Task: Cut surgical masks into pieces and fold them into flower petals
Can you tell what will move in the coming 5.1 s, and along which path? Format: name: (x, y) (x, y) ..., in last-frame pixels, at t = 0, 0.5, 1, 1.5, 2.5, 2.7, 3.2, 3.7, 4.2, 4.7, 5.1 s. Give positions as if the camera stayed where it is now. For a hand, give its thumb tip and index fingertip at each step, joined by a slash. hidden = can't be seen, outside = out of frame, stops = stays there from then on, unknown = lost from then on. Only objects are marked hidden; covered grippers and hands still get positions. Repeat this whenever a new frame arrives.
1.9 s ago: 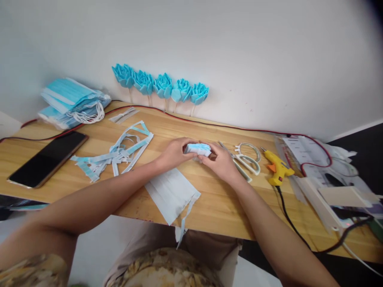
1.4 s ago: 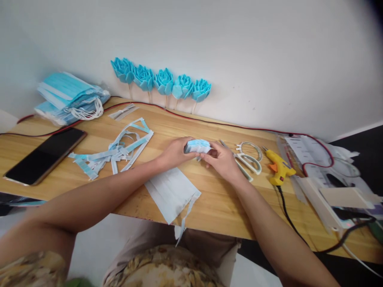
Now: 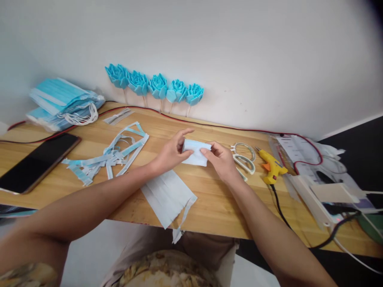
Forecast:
left hand: (193, 152)/(194, 131) (199, 158)/(200, 152) (198, 153)/(199, 151) (199, 155)/(199, 151) (200, 158)/(200, 152) (200, 158)/(198, 153) (201, 158)/(200, 154) (198, 150)/(197, 146) (198, 155)/(198, 136) (195, 157)/(199, 148) (194, 158)/(200, 147)
right hand: (201, 149)/(201, 149) (204, 148)/(204, 147) (205, 148)/(206, 144) (204, 149)/(204, 150) (205, 149)/(204, 150) (203, 150)/(203, 148) (202, 150)/(203, 151) (199, 151)/(201, 137) (206, 149)/(202, 146) (199, 158)/(196, 138) (199, 159)/(196, 137)

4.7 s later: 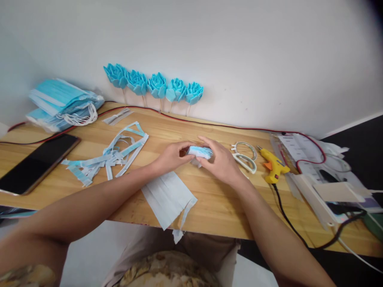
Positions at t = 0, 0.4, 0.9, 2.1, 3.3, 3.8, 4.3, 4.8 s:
stack of small blue mask squares: (200, 153) (200, 153) (199, 156) (202, 159) (201, 159) (198, 161) stops
large pale blue pleated mask piece: (169, 199) (169, 199) (169, 199) (169, 199) (169, 199) (181, 177) (206, 136) (185, 139)
left hand: (195, 157)/(199, 148) (194, 158)/(200, 146) (196, 161)/(198, 142) (195, 162)/(194, 134) (198, 170)/(205, 160) (186, 134)/(196, 133) (188, 134)/(205, 138) (192, 138)/(191, 134)
right hand: (199, 157)/(196, 137) (199, 159)/(196, 137) (199, 158)/(193, 140) (205, 153)/(200, 144) (192, 180)/(200, 185) (195, 171)/(198, 176) (214, 146)/(219, 148) (223, 150)/(220, 143)

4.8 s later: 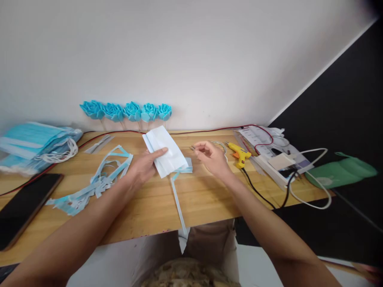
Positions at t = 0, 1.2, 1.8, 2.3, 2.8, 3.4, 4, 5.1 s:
large pale blue pleated mask piece: (165, 151) (162, 155) (156, 164) (156, 167) (157, 168) (158, 168) (158, 167) (153, 164)
white-handled scissors: (214, 153) (189, 141) (181, 152) (178, 157) (178, 158) (179, 160) (178, 158) (180, 155)
left hand: (170, 149)/(170, 145) (164, 152)/(164, 150) (166, 147)/(167, 145) (165, 153)/(162, 158) (163, 154)/(160, 161) (166, 156)/(163, 163) (162, 154)/(162, 160) (152, 137)/(152, 147)
right hand: (197, 152)/(194, 147) (190, 149)/(190, 138) (188, 157)/(182, 147) (186, 161)/(178, 152) (186, 162)/(177, 153) (186, 163)/(177, 155) (186, 161)/(178, 154) (188, 158)/(181, 149)

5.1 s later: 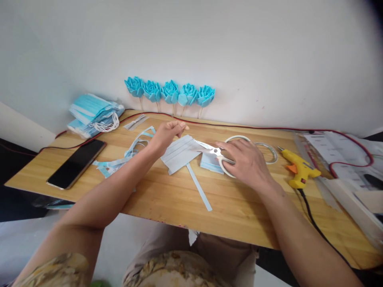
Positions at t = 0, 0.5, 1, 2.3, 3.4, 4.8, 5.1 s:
large pale blue pleated mask piece: (181, 154) (181, 154) (181, 154) (181, 151) (223, 134) (183, 110) (190, 113)
white-handled scissors: (218, 151) (220, 150) (222, 147) (257, 136) (251, 142) (225, 164) (224, 158)
left hand: (185, 123)/(184, 135) (159, 103)/(154, 115) (122, 155)/(117, 167) (176, 142)/(174, 143) unknown
right hand: (223, 156)/(216, 144) (224, 155)/(218, 143) (224, 153)/(220, 140) (254, 140)/(243, 129) (234, 154)/(238, 137) (228, 167)/(209, 168) (225, 158)/(209, 161)

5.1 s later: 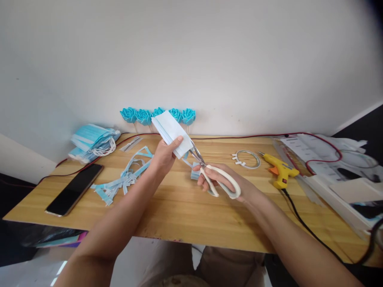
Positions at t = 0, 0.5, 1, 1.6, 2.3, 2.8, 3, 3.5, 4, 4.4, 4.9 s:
large pale blue pleated mask piece: (172, 134) (173, 133) (178, 138) (179, 138) (178, 138) (178, 137) (178, 137) (178, 138) (177, 139) (183, 142) (184, 142)
left hand: (185, 137)/(181, 134) (185, 137)/(182, 135) (190, 143)/(185, 137) (190, 144)/(186, 138) (190, 144)/(186, 137) (189, 143)/(186, 137) (189, 144)/(186, 137) (189, 143)/(185, 137) (190, 144)/(188, 139) (197, 150)/(193, 143) (197, 151)/(193, 147)
right hand: (203, 168)/(195, 172) (203, 169)/(195, 170) (203, 167)/(195, 169) (202, 167)/(194, 166) (202, 166)/(195, 167) (202, 167)/(195, 166) (202, 167)/(195, 166) (201, 166)/(195, 166) (200, 168)/(196, 169) (203, 167)/(203, 174) (202, 168)/(202, 174)

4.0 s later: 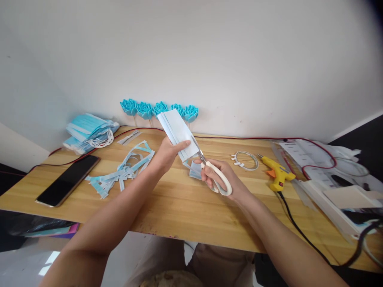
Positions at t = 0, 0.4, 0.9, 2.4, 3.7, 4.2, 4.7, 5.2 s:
large pale blue pleated mask piece: (178, 136) (184, 138) (186, 139) (186, 140) (185, 143) (181, 140) (188, 146) (191, 148)
left hand: (192, 141)/(189, 136) (199, 148)/(195, 140) (199, 148)/(195, 144) (199, 148)/(195, 143) (194, 142)/(192, 141) (189, 139)/(187, 138) (196, 146)/(193, 145) (199, 147)/(195, 148)
right hand: (201, 165)/(196, 167) (204, 165)/(202, 172) (203, 166)/(202, 172) (201, 166)/(205, 174) (201, 167)/(200, 169) (202, 167)/(203, 163) (201, 168)/(205, 162) (201, 165)/(202, 162)

